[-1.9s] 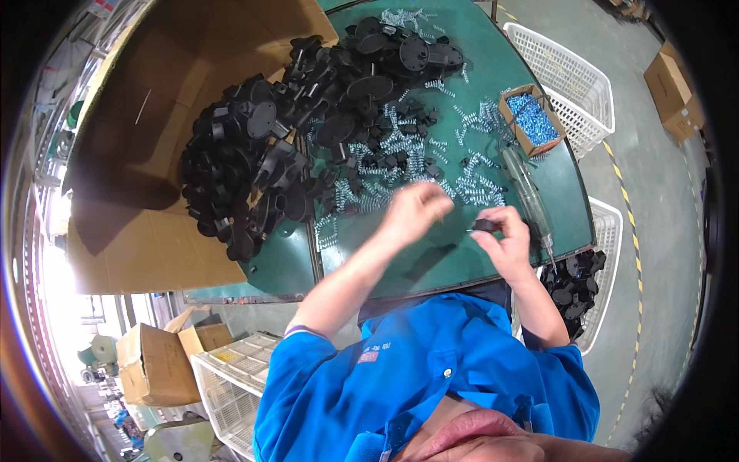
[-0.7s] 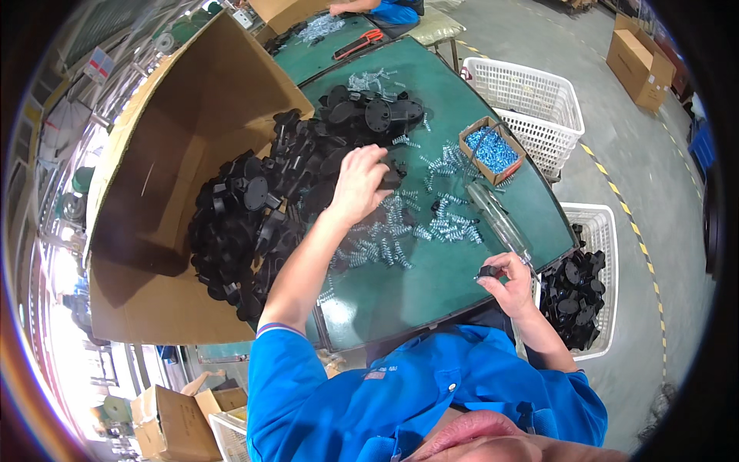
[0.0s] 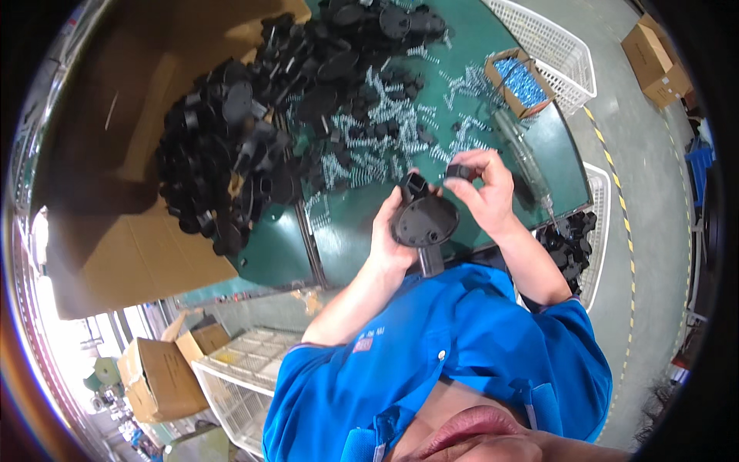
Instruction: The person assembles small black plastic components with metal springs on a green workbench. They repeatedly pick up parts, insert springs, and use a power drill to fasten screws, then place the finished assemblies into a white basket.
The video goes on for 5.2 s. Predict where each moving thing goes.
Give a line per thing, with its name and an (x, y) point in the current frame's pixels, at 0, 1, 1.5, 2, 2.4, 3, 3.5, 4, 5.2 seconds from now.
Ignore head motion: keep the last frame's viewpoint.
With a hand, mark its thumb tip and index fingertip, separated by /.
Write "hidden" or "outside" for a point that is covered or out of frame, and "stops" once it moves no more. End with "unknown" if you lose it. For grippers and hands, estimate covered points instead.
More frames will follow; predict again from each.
corded electric screwdriver: (520, 156) (520, 156) (520, 156) (520, 156) (520, 156) (520, 156) (498, 126) (514, 142) (561, 174)
black oval plastic housing: (424, 222) (463, 183) (438, 199) (417, 206) (430, 218) (434, 215) (411, 202) (435, 212) (426, 222)
small black plastic button with spring: (460, 173) (474, 131) (446, 161) (438, 177) (453, 200) hidden hidden hidden hidden
left hand: (393, 190)/(415, 177) (439, 141)/(462, 138) (425, 174)/(431, 154) (417, 191)/(421, 168) (441, 206)/(444, 188) (433, 225)/(436, 203) (418, 212)/(422, 192) (440, 224)/(440, 201) (455, 225)/(459, 197)
right hand: (449, 183)/(463, 169) (474, 144)/(474, 122) (450, 171)/(451, 152) (439, 189)/(438, 174) (454, 208)/(459, 193) (463, 204)/(476, 196) (494, 144)/(496, 139) (509, 162)/(523, 148) (553, 190)/(553, 131)

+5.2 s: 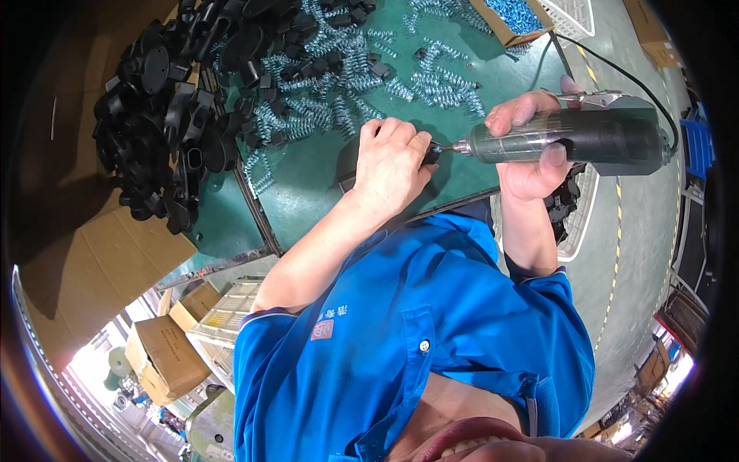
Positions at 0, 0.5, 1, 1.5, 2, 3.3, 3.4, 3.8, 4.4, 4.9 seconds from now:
corded electric screwdriver: (572, 136) (541, 159) (531, 146) (501, 58) (515, 89) stops
black oval plastic housing: (387, 170) (386, 168) (390, 167) (420, 167) (429, 204) hidden hidden hidden hidden hidden
metal coil spring: hidden hidden hidden hidden hidden (387, 123) (413, 139) (469, 165) hidden hidden
left hand: (424, 171)/(428, 139) (428, 166)/(427, 145) (434, 168)/(429, 145) (437, 163)/(434, 138) (420, 138)/(460, 154) (385, 130)/(387, 108) (404, 148)/(412, 127) (458, 164)/(464, 156) (516, 131)/(526, 125) (524, 133)/(528, 127)
right hand: (559, 159)/(561, 72) (447, 190)/(474, 99) (436, 190)/(448, 102) (502, 96)/(526, 56) (465, 157)/(438, 139) (511, 9)/(512, 12) (512, 4)/(514, 5) (570, 110)/(559, 106) (541, 188)/(539, 180) (543, 183)/(548, 175)

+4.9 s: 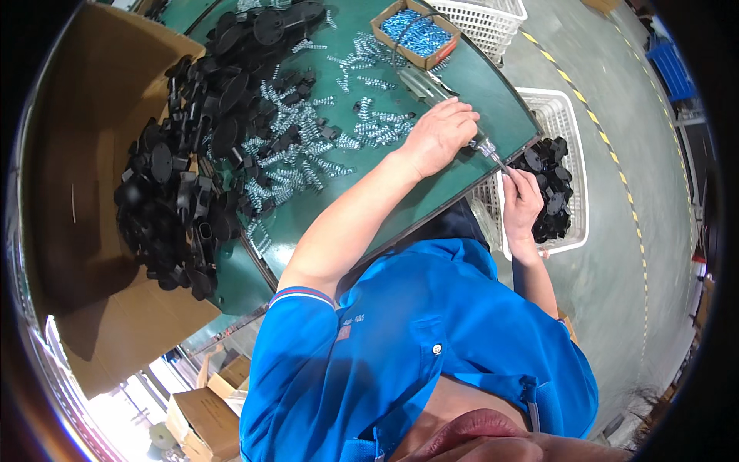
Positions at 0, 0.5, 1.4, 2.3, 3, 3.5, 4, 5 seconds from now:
black oval plastic housing: hidden hidden hidden hidden hidden hidden (216, 189) (337, 214)
small black plastic button: hidden hidden hidden hidden (343, 215) (353, 196) (401, 184) (397, 177)
metal coil spring: hidden hidden (361, 191) (388, 193) (338, 220) (343, 208) (389, 194) (384, 185)
left hand: (467, 139)/(467, 133) (471, 141)/(472, 133) (359, 200)/(364, 182) (383, 196)/(384, 193) (328, 216)/(351, 212) (238, 210)/(226, 194) (231, 184)/(206, 173) (350, 216)/(334, 180)
right hand: (508, 177)/(511, 168) (512, 179)/(507, 172) (340, 132)/(337, 117) (383, 192)/(369, 166) (349, 223)/(335, 207) (352, 207)/(346, 189) (400, 192)/(396, 176) (393, 190)/(394, 169)

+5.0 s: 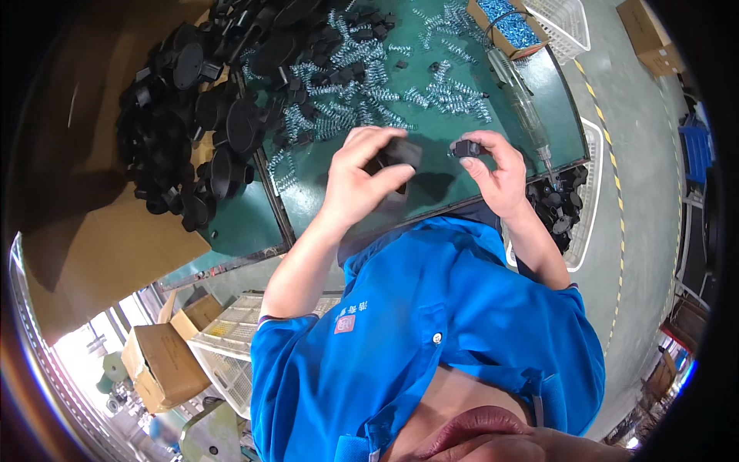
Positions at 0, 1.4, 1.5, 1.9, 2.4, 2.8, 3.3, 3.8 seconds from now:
corded electric screwdriver: (520, 102) (520, 102) (520, 102) (520, 102) (529, 83) (591, 133) (571, 123) (558, 138)
black oval plastic housing: (394, 167) (429, 187) (426, 178) (413, 168) (418, 167) (426, 169) stops
small black plastic button: (466, 149) (462, 166) hidden hidden hidden hidden hidden hidden
left hand: (407, 173)/(402, 130) (445, 176)/(446, 159) (440, 184)/(439, 158) (431, 177)/(432, 151) (445, 176)/(445, 146) (454, 176)/(455, 151) (457, 176)/(456, 152) (462, 175)/(458, 156)
right hand: (460, 161)/(465, 140) (453, 182)/(465, 167) (451, 181)/(463, 171) (461, 156)/(476, 144) (519, 117)/(539, 87) (543, 143)/(581, 88) (524, 134)/(562, 81) (464, 159)/(494, 100)

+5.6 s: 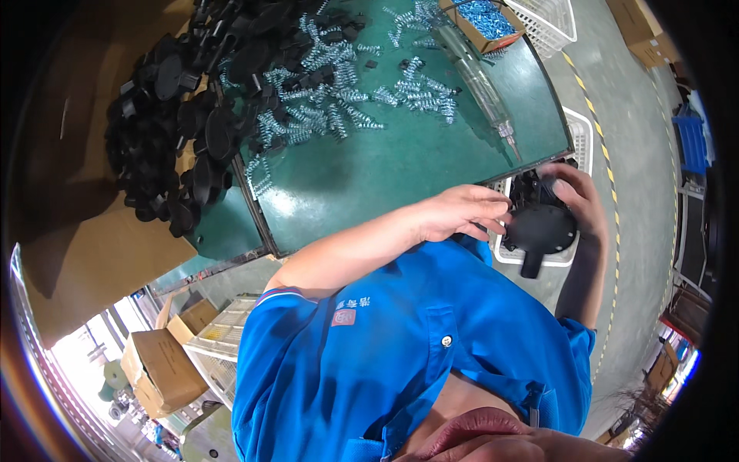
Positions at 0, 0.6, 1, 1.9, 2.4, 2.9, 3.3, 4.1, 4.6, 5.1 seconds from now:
corded electric screwdriver: (473, 75) (465, 58) (506, 65) (486, 72) (486, 72) (486, 72) (486, 72) (497, 101) stops
black oval plastic housing: (540, 228) (404, 187) (397, 147) hidden hidden hidden hidden hidden hidden hidden
left hand: (504, 205)/(509, 203) (396, 178)/(406, 167) (397, 190)/(411, 159) (570, 251)/(575, 256) (406, 129)/(405, 128) (371, 52)/(370, 34) (337, 47)/(322, 30) (508, 151)/(533, 132) (519, 148)/(535, 128) (387, 42)/(388, 38)
right hand: (555, 187)/(541, 172) (459, 81)/(483, 61) (485, 77)/(492, 65) (499, 60)/(497, 35) (486, 24)/(493, 22) (533, 77)/(533, 72) (562, 163)/(562, 154) (542, 184)/(540, 177) (547, 181)/(549, 173) (492, 140)/(492, 127)

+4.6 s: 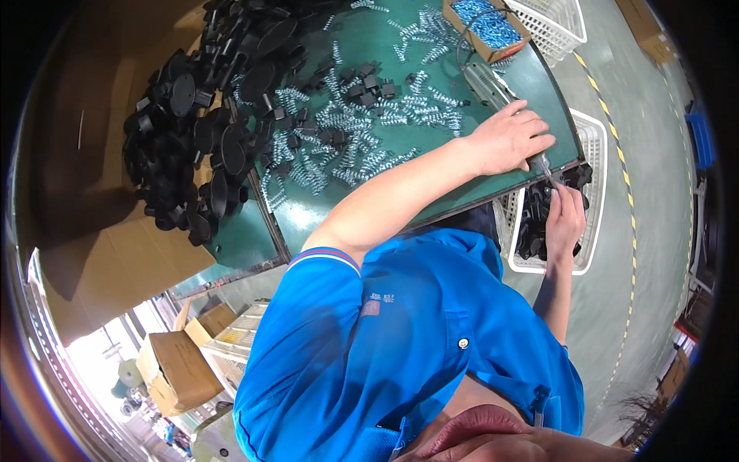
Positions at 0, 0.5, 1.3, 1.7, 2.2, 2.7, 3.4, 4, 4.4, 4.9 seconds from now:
small black plastic button: hidden hidden (473, 123) (454, 132) (430, 145) (436, 143) (438, 172) (419, 188) (374, 198) (354, 203)
metal coil spring: hidden hidden hidden hidden (414, 212) (382, 160) (420, 168) hidden hidden hidden
left hand: (528, 159)/(544, 139) (396, 54)/(397, 50) (381, 81)/(387, 76) (417, 121)/(422, 108) (401, 203)/(405, 193) (381, 160)/(383, 148) (410, 173)/(410, 162) (400, 190)/(413, 180) (357, 198)/(374, 196) (331, 200)/(363, 205)
right hand: (558, 192)/(560, 184) (499, 153)/(498, 140) (473, 108)/(459, 113) (449, 129)/(449, 141) (411, 146)/(417, 134) (427, 153)/(423, 127) (435, 181)/(431, 157) (442, 196)/(434, 147) (380, 213)/(361, 179) (351, 217)/(340, 198)

